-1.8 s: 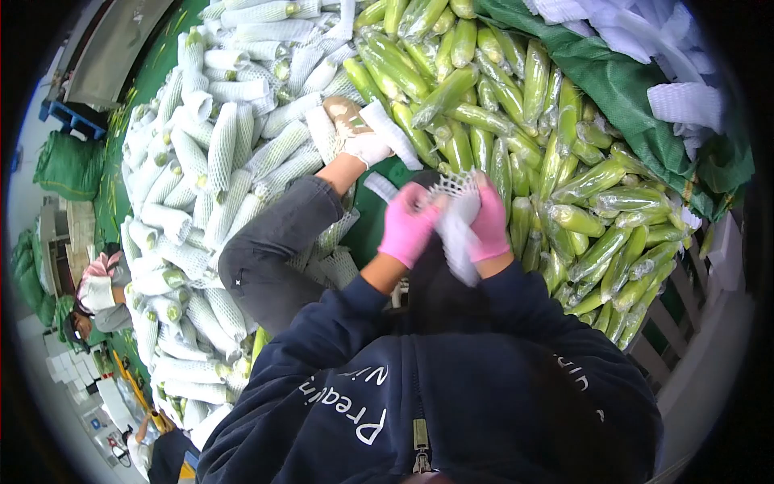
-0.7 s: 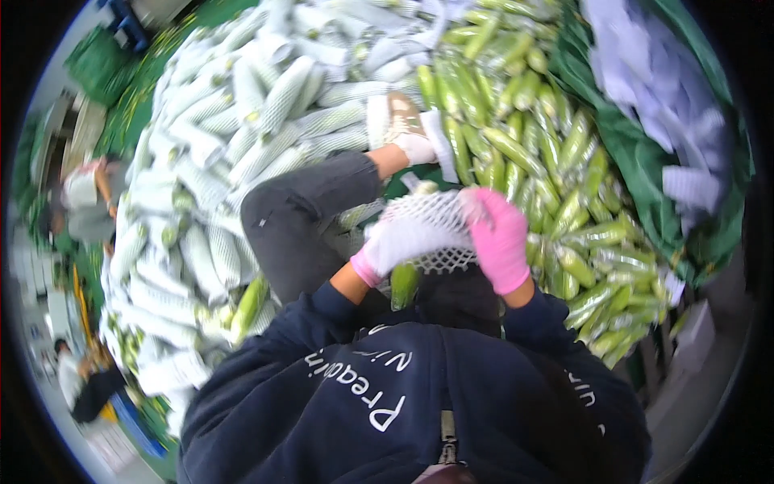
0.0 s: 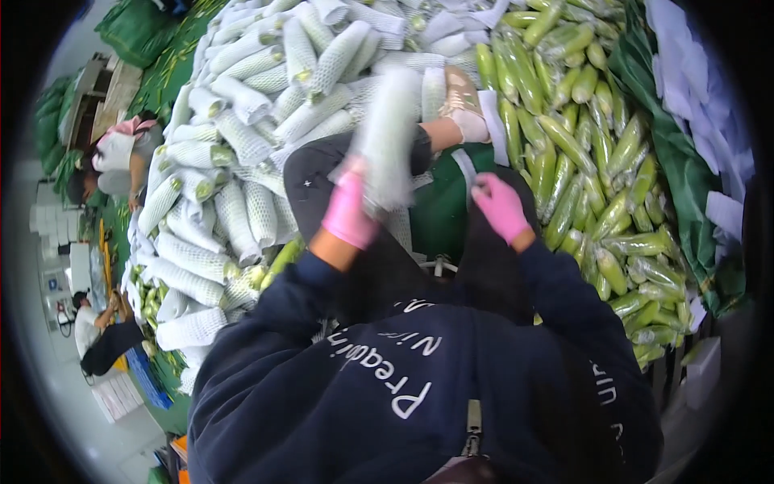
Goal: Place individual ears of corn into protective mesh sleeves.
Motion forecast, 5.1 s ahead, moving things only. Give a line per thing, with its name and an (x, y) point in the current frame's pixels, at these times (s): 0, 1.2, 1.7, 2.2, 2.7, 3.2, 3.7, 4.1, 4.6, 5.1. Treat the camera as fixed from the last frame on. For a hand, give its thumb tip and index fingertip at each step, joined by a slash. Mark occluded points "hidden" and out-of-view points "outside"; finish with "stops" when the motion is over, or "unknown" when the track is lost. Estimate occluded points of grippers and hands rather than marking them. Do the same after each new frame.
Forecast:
white foam mesh sleeve: (466, 169) (498, 252) (534, 226) (464, 210) (518, 238) hidden hidden hidden hidden hidden
plastic-wrapped ear of corn: hidden hidden hidden (501, 214) (506, 251) hidden hidden hidden hidden hidden
white foam mesh sleeve: (492, 125) (492, 125) (492, 125) (492, 125) (492, 125) (499, 110) (509, 236) (530, 223) (549, 181) (455, 195)
plastic-wrapped ear of corn: hidden hidden hidden hidden hidden hidden hidden hidden (564, 155) (452, 231)
left hand: (357, 158)/(381, 154) (531, 205)/(533, 202) (544, 228)/(549, 225) (516, 197)/(530, 200) (480, 243)/(500, 255) (364, 145)/(374, 132) (530, 173)/(531, 145) (519, 197)/(524, 204) (530, 182)/(529, 172) (455, 185)/(472, 190)
right hand: (476, 196)/(478, 187) (571, 206)/(567, 203) (561, 219)/(569, 230) (518, 213)/(515, 209) (518, 252)/(520, 239) (496, 115)/(505, 112) (529, 191)/(517, 172) (573, 214)/(564, 209) (556, 175)/(562, 176) (514, 188)/(517, 184)

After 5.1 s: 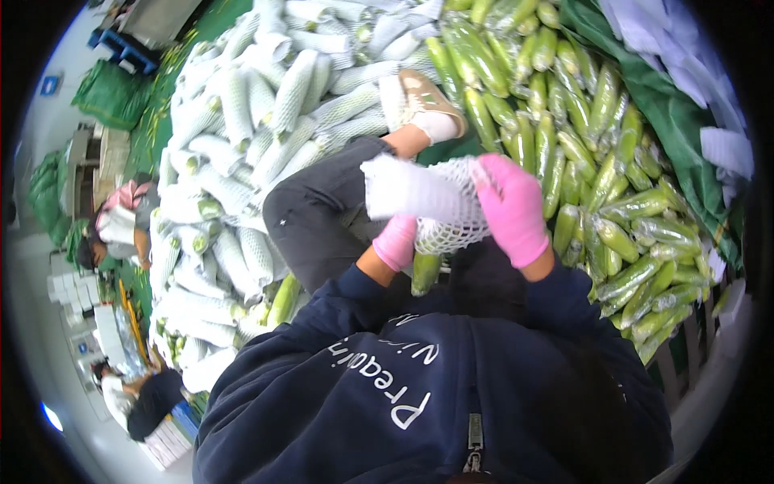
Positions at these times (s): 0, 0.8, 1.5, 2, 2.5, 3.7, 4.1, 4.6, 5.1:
white foam mesh sleeve: (426, 200) (192, 131) hidden hidden hidden hidden hidden hidden hidden
plastic-wrapped ear of corn: (431, 236) (196, 137) hidden hidden hidden hidden hidden hidden hidden
white foam mesh sleeve: hidden hidden (444, 251) (489, 200) (506, 174) (370, 214) (193, 139) stops
plastic-wrapped ear of corn: hidden hidden hidden hidden (532, 145) (370, 221) (196, 139) stops
white foam mesh sleeve: hidden hidden (519, 122) (519, 122) (519, 122) (519, 122) (516, 136) (507, 243) (515, 177)
left hand: (422, 190)/(444, 189) (203, 174)/(208, 161) (417, 174)/(442, 154) (465, 151)/(479, 160) (494, 182)/(491, 182) (331, 250)/(348, 230) (292, 160)/(298, 147) (505, 164)/(496, 136) (492, 138)/(497, 142)
right hand: (477, 180)/(480, 175) (643, 116)/(655, 97) (445, 197)/(432, 190) (511, 186)/(512, 182) (524, 159)/(538, 140) (458, 230)/(450, 209) (479, 135)/(474, 129) (503, 171)/(496, 161) (535, 172)/(537, 168)

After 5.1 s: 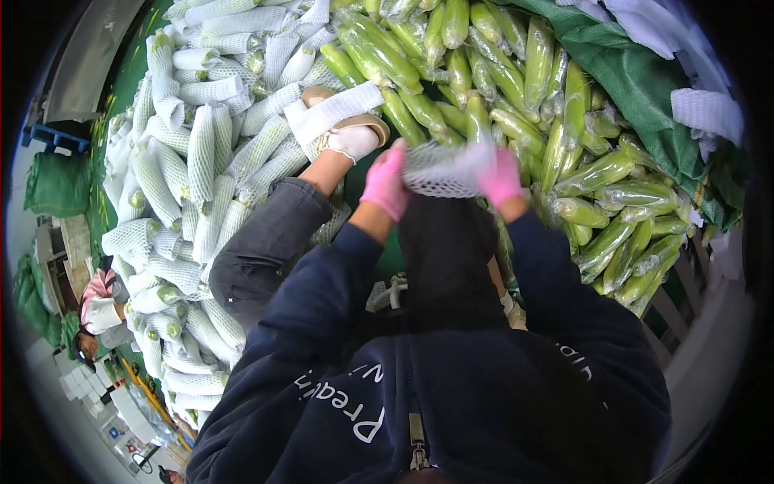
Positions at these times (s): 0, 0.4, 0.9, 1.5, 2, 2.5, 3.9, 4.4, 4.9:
white foam mesh sleeve: (447, 171) (454, 150) (383, 262) (342, 271) (116, 162) (116, 162) hidden hidden hidden
plastic-wrapped ear of corn: (479, 127) (475, 120) (411, 257) (337, 287) (116, 166) (116, 166) hidden hidden hidden
white foam mesh sleeve: (339, 111) (339, 111) (339, 111) (339, 111) (298, 122) (448, 212) (367, 247) (146, 189) hidden
plastic-wrapped ear of corn: hidden hidden hidden hidden hidden hidden (376, 279) (158, 197) hidden
left hand: (407, 144)/(416, 144) (440, 158)/(443, 152) (400, 283)/(419, 229) (295, 337)/(342, 300) (233, 224)/(221, 198) (387, 172)/(391, 163) (338, 304)/(368, 274) (153, 233)/(168, 209) (320, 200)/(332, 192)
right hand: (468, 161)/(469, 154) (466, 131)/(482, 111) (428, 253)/(434, 189) (376, 289)/(372, 279) (310, 141)/(304, 128) (402, 184)/(406, 181) (377, 261)/(366, 247) (415, 187)/(413, 166) (452, 92)/(457, 72)

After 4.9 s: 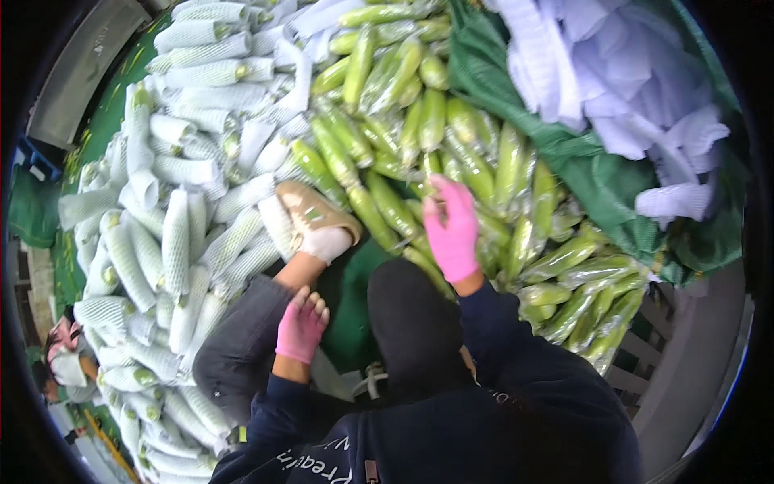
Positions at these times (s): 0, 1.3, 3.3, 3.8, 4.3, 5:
white foam mesh sleeve: hidden (389, 393) (339, 416) (336, 439) (85, 283) hidden
plastic-wrapped ear of corn: hidden hidden (342, 442) (332, 455) (81, 270) hidden
white foam mesh sleeve: hidden (424, 286) (424, 286) (424, 286) (411, 245) (399, 328)
left hand: (297, 298)/(309, 290) (390, 315)/(388, 319) (350, 374)/(373, 355) (332, 404)/(351, 379) (176, 290)/(179, 266) (385, 265)/(373, 228)
right hand: (431, 202)/(436, 181) (403, 296)/(402, 299) (380, 298)/(381, 292) (385, 376)/(376, 362) (416, 250)/(415, 236) (395, 261)/(373, 254)

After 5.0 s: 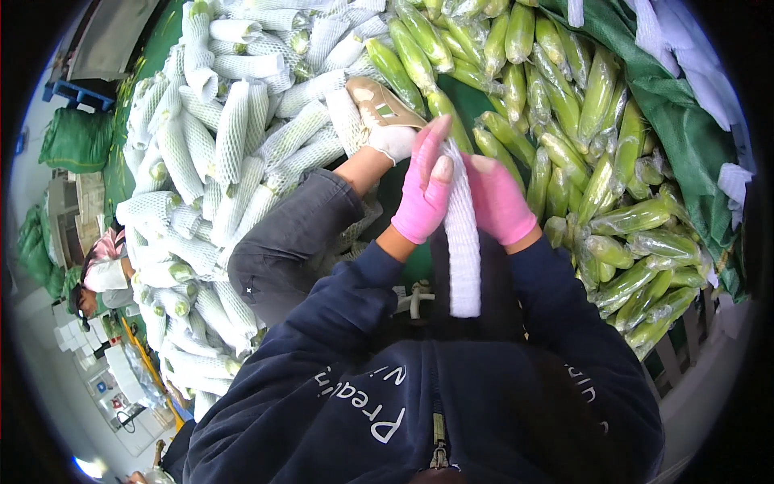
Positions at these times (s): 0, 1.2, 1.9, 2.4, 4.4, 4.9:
white foam mesh sleeve: (462, 236) (390, 284) (347, 214) hidden hidden hidden
plastic-wrapped ear of corn: hidden (424, 252) (357, 222) hidden hidden hidden
white foam mesh sleeve: (576, 12) (576, 12) (576, 12) (386, 140) (408, 271) (437, 282)
plastic-wrapped ear of corn: hidden hidden hidden hidden (399, 282) (424, 303)
left hand: (458, 165)/(449, 125) (439, 270)/(450, 237) (318, 240)/(352, 217) (337, 158)/(271, 111) (374, 262)/(415, 255) (381, 314)/(424, 296)
right hand: (468, 165)/(445, 155) (432, 261)/(434, 234) (479, 204)/(493, 167) (407, 164)/(387, 117) (412, 257)/(428, 236) (433, 245)/(427, 248)

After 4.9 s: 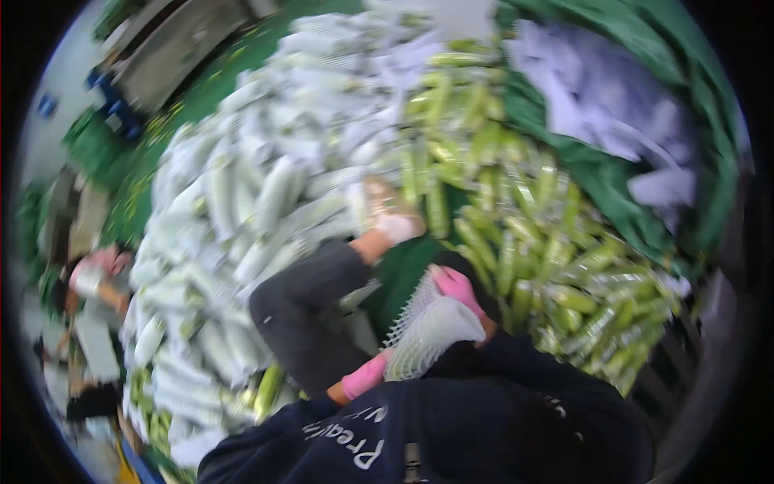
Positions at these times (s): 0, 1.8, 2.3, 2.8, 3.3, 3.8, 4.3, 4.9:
white foam mesh sleeve: hidden (443, 224) (446, 238) (405, 267) (421, 299) (362, 207) (293, 146) (293, 146)
plastic-wrapped ear of corn: hidden hidden (470, 211) (410, 317) (403, 321) (367, 212) (311, 150) (311, 150)
white foam mesh sleeve: hidden hidden hidden hidden hidden hidden (527, 68) (516, 92)
left hand: (389, 336)/(422, 328) (402, 196)/(406, 196) (413, 219)/(418, 222) (398, 283)/(424, 282) (397, 320)/(421, 321) (342, 229)/(360, 220) (393, 237)/(394, 226) (448, 265)/(452, 245)
right hand: (427, 296)/(422, 301) (451, 222)/(443, 212) (469, 217)/(476, 210) (418, 246)/(413, 243) (443, 299)/(433, 285) (462, 236)/(469, 210) (531, 102)/(535, 94) (520, 106)/(521, 88)

